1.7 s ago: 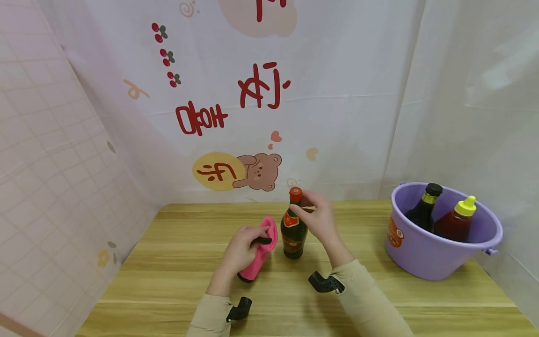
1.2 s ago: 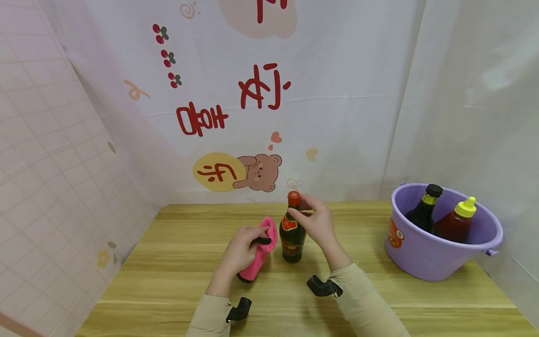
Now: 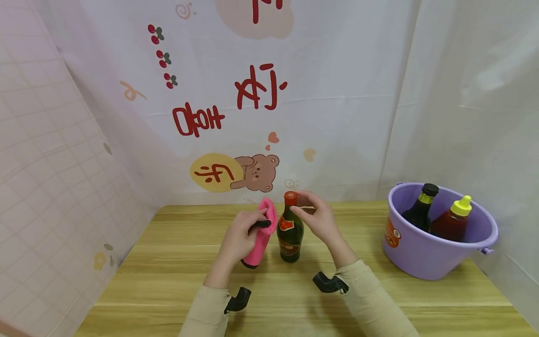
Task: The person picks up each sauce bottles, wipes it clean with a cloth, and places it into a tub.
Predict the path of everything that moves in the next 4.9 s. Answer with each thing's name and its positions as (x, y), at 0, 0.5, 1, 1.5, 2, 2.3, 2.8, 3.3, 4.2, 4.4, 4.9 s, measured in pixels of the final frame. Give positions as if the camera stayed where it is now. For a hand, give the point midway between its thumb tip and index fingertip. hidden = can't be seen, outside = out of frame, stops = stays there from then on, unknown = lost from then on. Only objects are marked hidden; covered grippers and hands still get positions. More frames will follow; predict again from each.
pink cloth with black trim: (261, 238) (270, 228) (271, 231) (267, 242) (266, 247) (264, 251) (265, 256) (267, 260) (269, 264) (268, 262) (257, 249)
left hand: (265, 224) (274, 213) (277, 217) (273, 229) (270, 236) (269, 240) (270, 246) (272, 252) (277, 265) (275, 262) (267, 242)

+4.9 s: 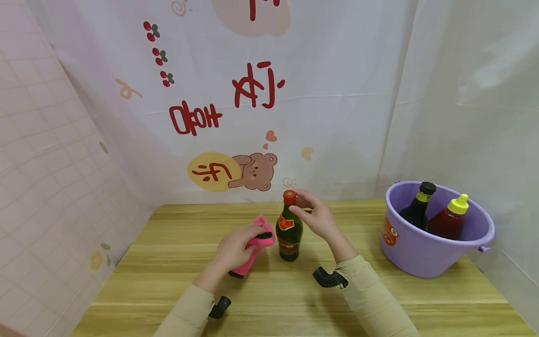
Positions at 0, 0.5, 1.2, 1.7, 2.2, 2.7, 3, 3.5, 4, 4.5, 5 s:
pink cloth with black trim: (255, 248) (265, 224) (271, 231) (267, 241) (267, 249) (265, 255) (265, 258) (267, 263) (265, 263) (252, 242) (253, 228)
left hand: (265, 241) (273, 215) (279, 224) (275, 237) (273, 244) (271, 251) (273, 256) (277, 260) (272, 261) (259, 238) (260, 222)

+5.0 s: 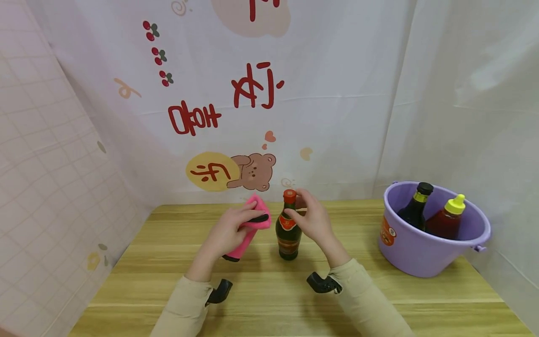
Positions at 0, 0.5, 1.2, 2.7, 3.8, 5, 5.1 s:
pink cloth with black trim: (253, 228) (267, 224) (272, 231) (267, 255) (269, 266) (270, 227) (271, 228)
left hand: (259, 222) (274, 217) (279, 224) (274, 251) (278, 264) (276, 220) (277, 220)

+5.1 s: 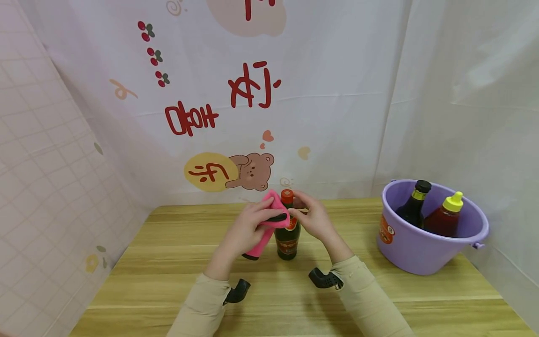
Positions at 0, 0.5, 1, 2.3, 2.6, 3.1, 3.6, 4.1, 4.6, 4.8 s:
pink cloth with black trim: (269, 227) (271, 230) (270, 236) (266, 257) (266, 260) (267, 263) (266, 264) (251, 248) (253, 232) (257, 224)
left hand: (275, 220) (278, 222) (276, 231) (271, 255) (273, 257) (274, 261) (272, 261) (258, 243) (258, 225) (263, 216)

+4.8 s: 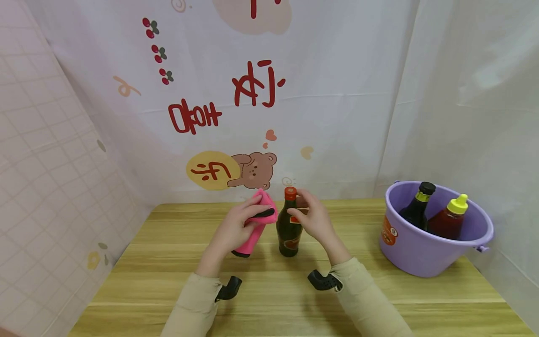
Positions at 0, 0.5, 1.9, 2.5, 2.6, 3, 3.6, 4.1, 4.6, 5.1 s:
pink cloth with black trim: (259, 224) (273, 221) (270, 243) (268, 251) (268, 252) (267, 258) (268, 262) (264, 260) (259, 229) (273, 222)
left hand: (266, 216) (279, 211) (275, 238) (274, 247) (274, 247) (274, 255) (277, 259) (273, 257) (265, 221) (279, 213)

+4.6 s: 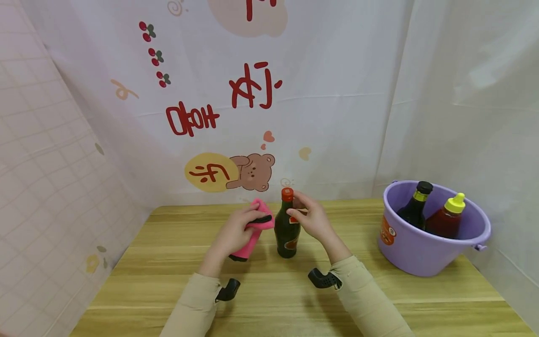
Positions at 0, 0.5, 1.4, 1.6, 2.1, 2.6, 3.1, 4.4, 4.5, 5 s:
pink cloth with black trim: (257, 230) (271, 223) (271, 233) (271, 237) (268, 244) (266, 249) (266, 254) (267, 263) (267, 263) (255, 257)
left hand: (263, 222) (277, 214) (277, 227) (276, 231) (273, 238) (272, 243) (272, 249) (275, 261) (274, 261) (262, 250)

